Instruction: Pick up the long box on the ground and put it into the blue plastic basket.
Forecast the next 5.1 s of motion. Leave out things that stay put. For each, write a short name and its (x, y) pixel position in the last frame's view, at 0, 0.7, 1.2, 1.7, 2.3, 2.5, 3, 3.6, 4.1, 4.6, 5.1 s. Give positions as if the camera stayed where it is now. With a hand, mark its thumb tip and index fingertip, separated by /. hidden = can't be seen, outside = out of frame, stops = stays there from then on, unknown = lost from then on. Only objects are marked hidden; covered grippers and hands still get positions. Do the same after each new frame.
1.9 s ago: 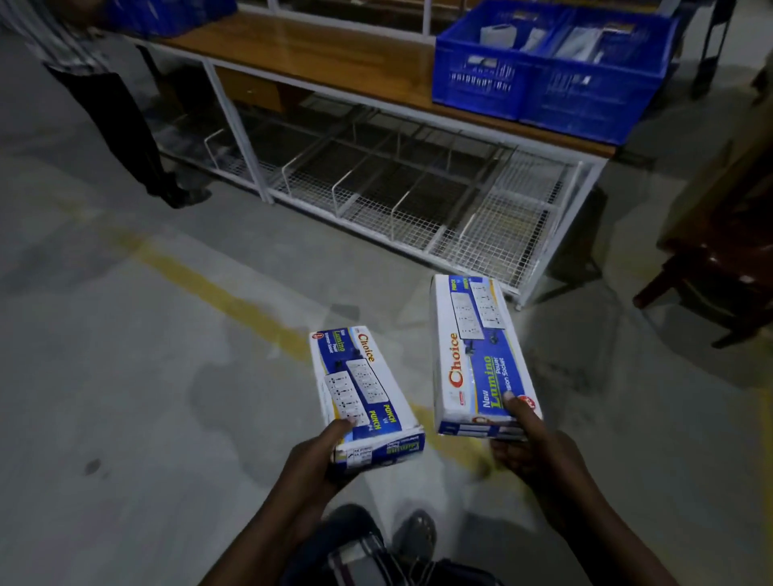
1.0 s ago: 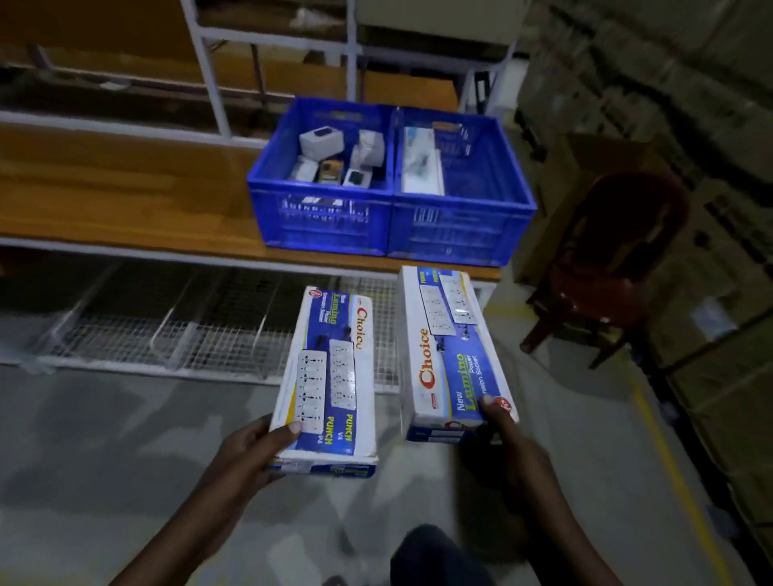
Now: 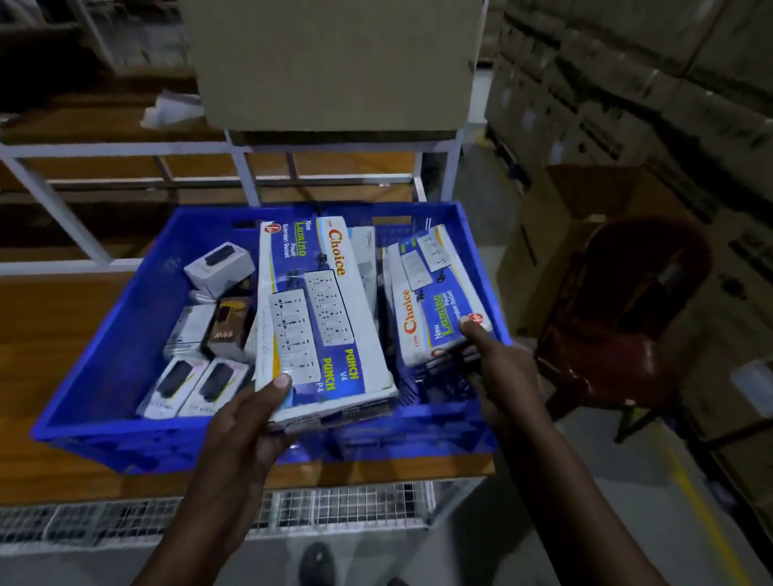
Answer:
blue and white Choice extension socket box: (319, 319) (358, 275) (414, 281) (432, 290) (432, 289) (432, 289) hidden hidden hidden hidden hidden
blue and white Choice extension socket box: (435, 300) (420, 358) (420, 358) (420, 358) (420, 358) (420, 358) hidden hidden hidden hidden hidden
left hand: (281, 394)/(300, 373) (342, 303)/(341, 301) (388, 311)/(383, 296) (392, 330)/(374, 291) (441, 391)/(443, 341) (524, 544)/(532, 487) outside outside unknown
right hand: (461, 321)/(464, 340) (457, 322)/(449, 321) (435, 307)/(428, 308) (450, 305)/(446, 301) (509, 384)/(508, 371) (600, 568)/(609, 547) outside unknown

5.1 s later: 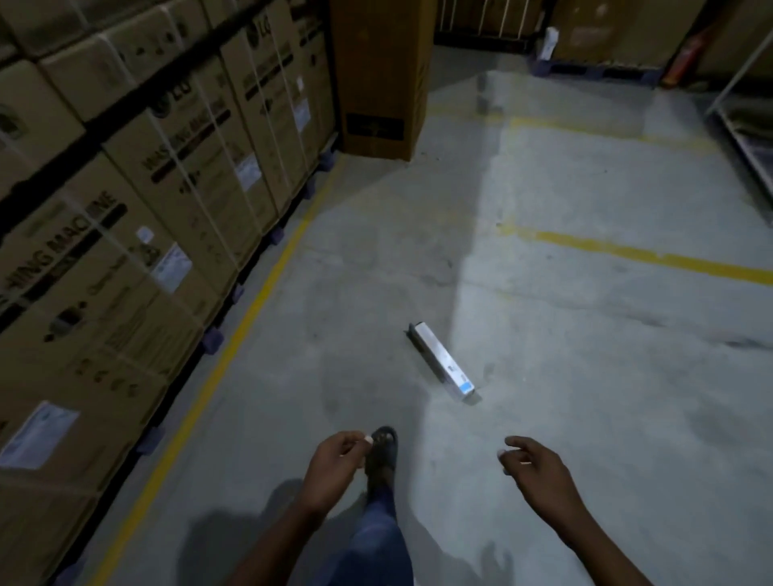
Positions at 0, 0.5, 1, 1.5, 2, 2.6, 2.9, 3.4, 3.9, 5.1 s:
long white Viva power strip box: (442, 359) (442, 359) (442, 359) (436, 352) (468, 308) (520, 238) (483, 304) (507, 433) outside hidden
left hand: (370, 442)/(372, 449) (411, 296)/(408, 309) (444, 340)/(442, 350) (432, 364)/(431, 367) (453, 301)/(448, 313) (476, 241)/(483, 249) (427, 254)/(436, 268) (467, 269)/(451, 318) outside unknown
right hand: (499, 455)/(502, 448) (479, 337)/(486, 339) (463, 360)/(473, 362) (448, 380)/(461, 379) (483, 329)/(479, 333) (491, 262)/(487, 267) (523, 288)/(518, 290) (563, 541)/(582, 542) outside unknown

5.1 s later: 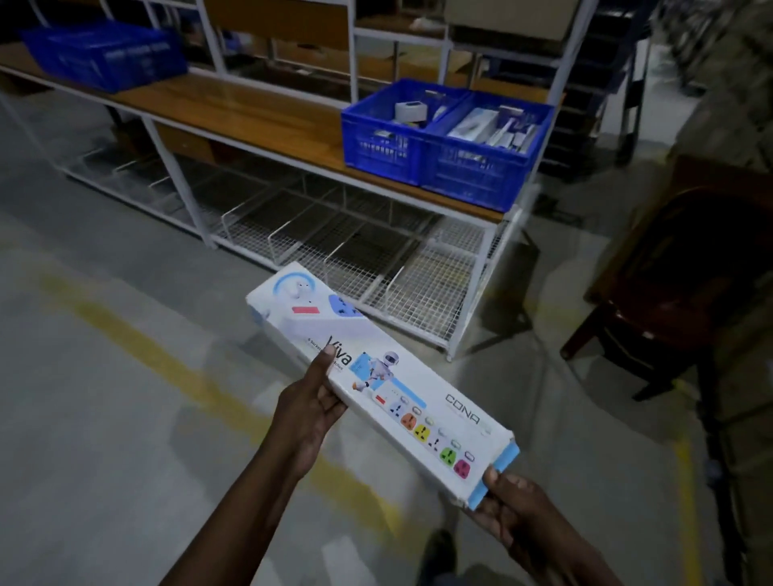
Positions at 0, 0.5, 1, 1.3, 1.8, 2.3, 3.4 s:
long white Viva power strip box: (380, 381) (469, 254) (484, 179) (484, 129) (495, 97) (507, 107) (515, 116)
left hand: (337, 354)/(346, 354) (434, 220)/(434, 236) (472, 142)/(470, 163) (467, 119)/(470, 132) (447, 84)/(444, 97) (448, 84)/(443, 94) (481, 105)/(476, 112)
right hand: (482, 491)/(457, 467) (539, 290)/(504, 307) (498, 203)/(491, 214) (492, 159)/(483, 163) (498, 110)/(491, 123) (513, 116)/(510, 140) (493, 135)/(516, 133)

